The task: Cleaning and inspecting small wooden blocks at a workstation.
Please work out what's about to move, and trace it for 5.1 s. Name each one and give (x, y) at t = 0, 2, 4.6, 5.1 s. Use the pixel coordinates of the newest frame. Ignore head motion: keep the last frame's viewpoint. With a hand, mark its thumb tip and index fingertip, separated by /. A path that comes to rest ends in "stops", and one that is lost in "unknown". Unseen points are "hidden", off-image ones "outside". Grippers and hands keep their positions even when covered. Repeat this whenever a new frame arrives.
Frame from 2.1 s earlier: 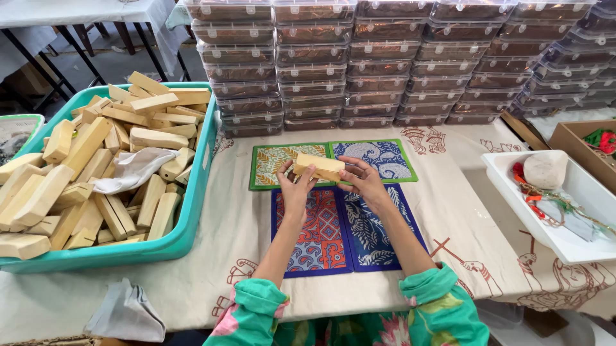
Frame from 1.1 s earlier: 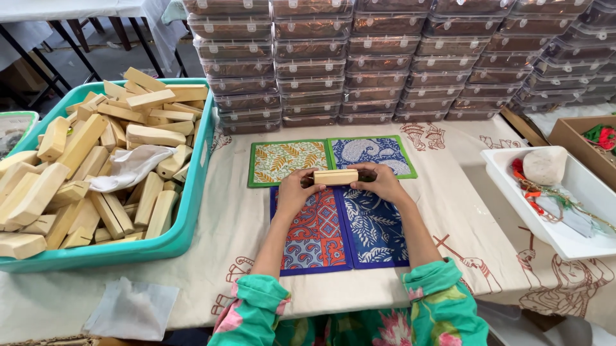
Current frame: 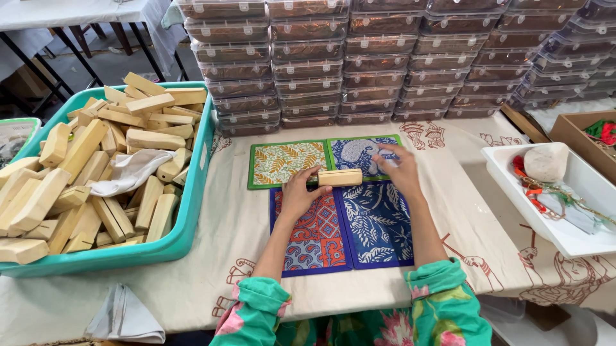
right hand: (373, 157)/(377, 145) (614, 205)/outside unknown

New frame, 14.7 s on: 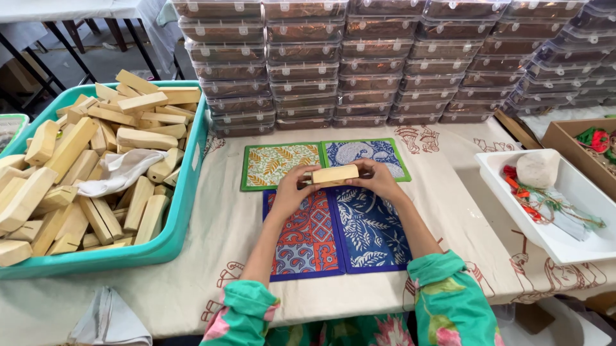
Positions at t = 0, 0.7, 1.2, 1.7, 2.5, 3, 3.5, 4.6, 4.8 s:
pale slotted wooden block pair: (335, 175) (333, 162) (335, 164) (342, 162) (326, 165) (317, 163) stops
pale wooden block: (146, 139) (146, 139) (146, 139) (146, 139) (146, 139) (137, 140) (142, 150) (340, 172) (341, 171)
left hand: (320, 188)/(319, 169) (334, 163)/(326, 132) (333, 177)/(324, 161) (334, 175)/(329, 158) (315, 176)/(315, 145) (174, 137)/(173, 123) (170, 132)/(170, 128) (179, 140)/(174, 139) (171, 161)/(172, 155)
right hand: (347, 184)/(347, 169) (333, 181)/(329, 163) (332, 184)/(331, 165) (331, 183)/(341, 149) (341, 175)/(351, 149) (345, 166)/(359, 145) (341, 167)/(353, 146) (343, 157)/(330, 166) (346, 157)/(333, 163)

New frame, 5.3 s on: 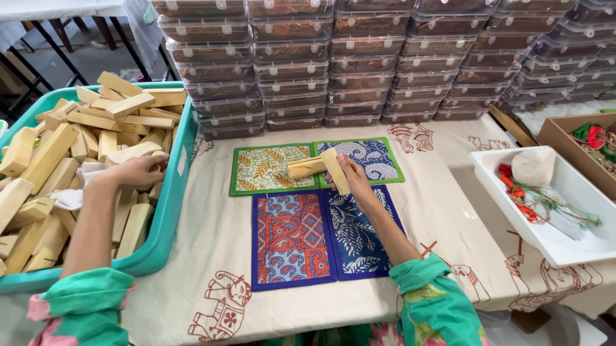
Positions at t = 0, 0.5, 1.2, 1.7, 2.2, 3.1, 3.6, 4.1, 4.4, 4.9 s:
pale wooden block: (336, 171) (336, 171) (333, 178) (335, 177) (334, 174) (325, 178) (325, 186) stops
pale wooden block: hidden (151, 163) (320, 175) (322, 177) (327, 176) (321, 172) (325, 180) stops
left hand: (165, 177)/(170, 163) (156, 170)/(164, 153) (318, 165)/(315, 149) (329, 176)/(318, 150) (327, 170)/(316, 149) (322, 189)/(303, 160) (318, 194)/(309, 167) (319, 192)/(310, 167) (320, 191)/(310, 168) (213, 139)/(209, 117)
right hand: (341, 156)/(330, 159) (342, 155)/(329, 159) (335, 159)/(324, 158) (339, 158)/(330, 154) (342, 155)/(333, 148) (337, 179)/(335, 158) (339, 193)/(339, 174) stops

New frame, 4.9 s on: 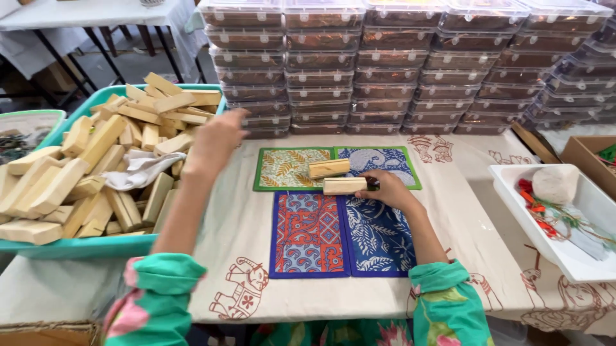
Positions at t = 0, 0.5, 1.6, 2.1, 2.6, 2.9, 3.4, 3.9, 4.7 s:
white wiping cloth: (141, 170) (140, 168) (345, 179) (360, 177) (348, 184) (359, 173) (354, 175) (348, 209) (348, 199)
left hand: (242, 138)/(241, 117) (165, 155)/(154, 151) (346, 160)/(335, 154) (348, 168)/(343, 164) (333, 158)/(327, 156) (346, 161)/(331, 145) (357, 174)/(347, 169) (359, 192)/(350, 186) (332, 171)/(330, 167)
right hand: (356, 195)/(359, 178) (357, 178)/(361, 161) (353, 171)/(356, 169) (371, 158)/(377, 160) (358, 178)/(359, 166) (368, 165)/(367, 154) (367, 166)/(368, 148) (361, 183)/(353, 172) (343, 195)/(345, 174)

